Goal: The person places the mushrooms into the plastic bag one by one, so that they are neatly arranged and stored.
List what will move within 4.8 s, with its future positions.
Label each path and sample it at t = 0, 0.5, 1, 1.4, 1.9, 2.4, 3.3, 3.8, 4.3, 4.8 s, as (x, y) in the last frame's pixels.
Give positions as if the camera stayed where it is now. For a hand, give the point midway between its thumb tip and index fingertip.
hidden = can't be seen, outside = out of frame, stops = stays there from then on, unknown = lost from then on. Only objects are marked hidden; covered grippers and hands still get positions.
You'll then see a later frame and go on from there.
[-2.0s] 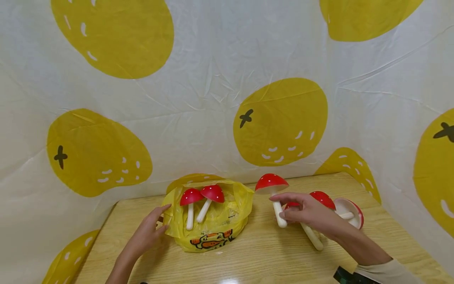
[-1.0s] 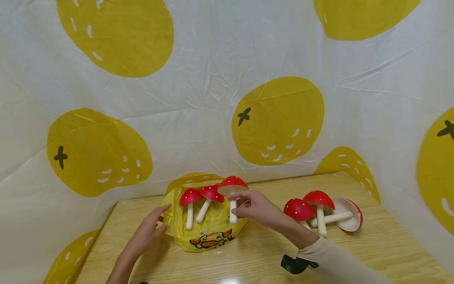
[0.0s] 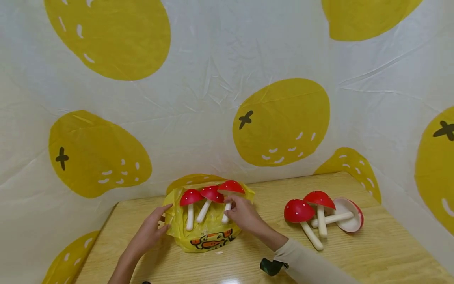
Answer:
right hand: (229, 209) (230, 209) (229, 207) (229, 205) (228, 207) (227, 210) (242, 215) (268, 216) (298, 222) (316, 229)

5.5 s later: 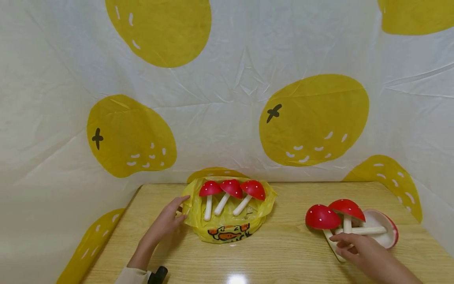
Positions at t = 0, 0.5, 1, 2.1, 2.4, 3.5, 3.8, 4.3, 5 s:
crimson-capped toy mushroom: (325, 224) (325, 224) (325, 224) (316, 224) (316, 220) (288, 190) (279, 187) (264, 185) (246, 188)
right hand: (338, 249) (334, 246) (330, 245) (329, 246) (326, 239) (290, 206) (281, 201) (265, 198) (247, 200)

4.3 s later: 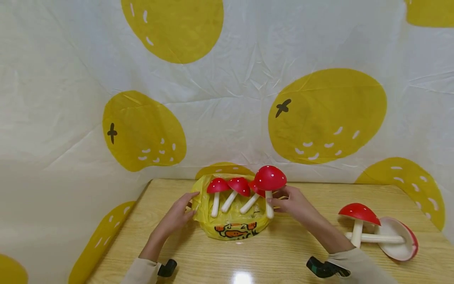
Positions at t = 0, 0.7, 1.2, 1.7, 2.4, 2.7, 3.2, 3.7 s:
crimson-capped toy mushroom: (270, 186) (251, 188) (247, 189) (245, 190) (238, 192) (233, 192) (221, 195) (216, 197)
right hand: (272, 198) (254, 199) (250, 199) (248, 201) (240, 201) (235, 202) (224, 205) (219, 209)

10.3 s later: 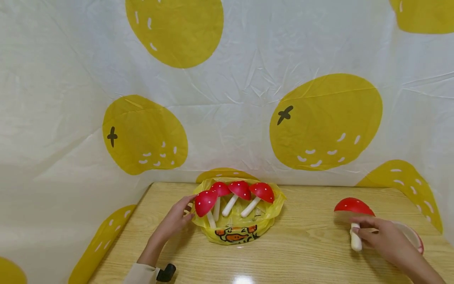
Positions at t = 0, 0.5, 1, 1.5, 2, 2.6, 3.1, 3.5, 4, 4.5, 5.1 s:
red-capped toy mushroom: (355, 217) (350, 210) (338, 202) (321, 197) (306, 193) (288, 189) (274, 186) (264, 185) (252, 186) (241, 188) (231, 191)
right hand: (355, 226) (351, 220) (342, 213) (328, 209) (312, 205) (295, 203) (280, 199) (270, 198) (257, 199) (246, 199) (235, 203)

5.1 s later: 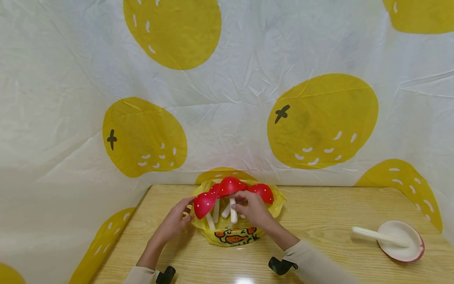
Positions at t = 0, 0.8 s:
red-capped toy mushroom: (231, 193) (229, 205)
right hand: (235, 205) (233, 226)

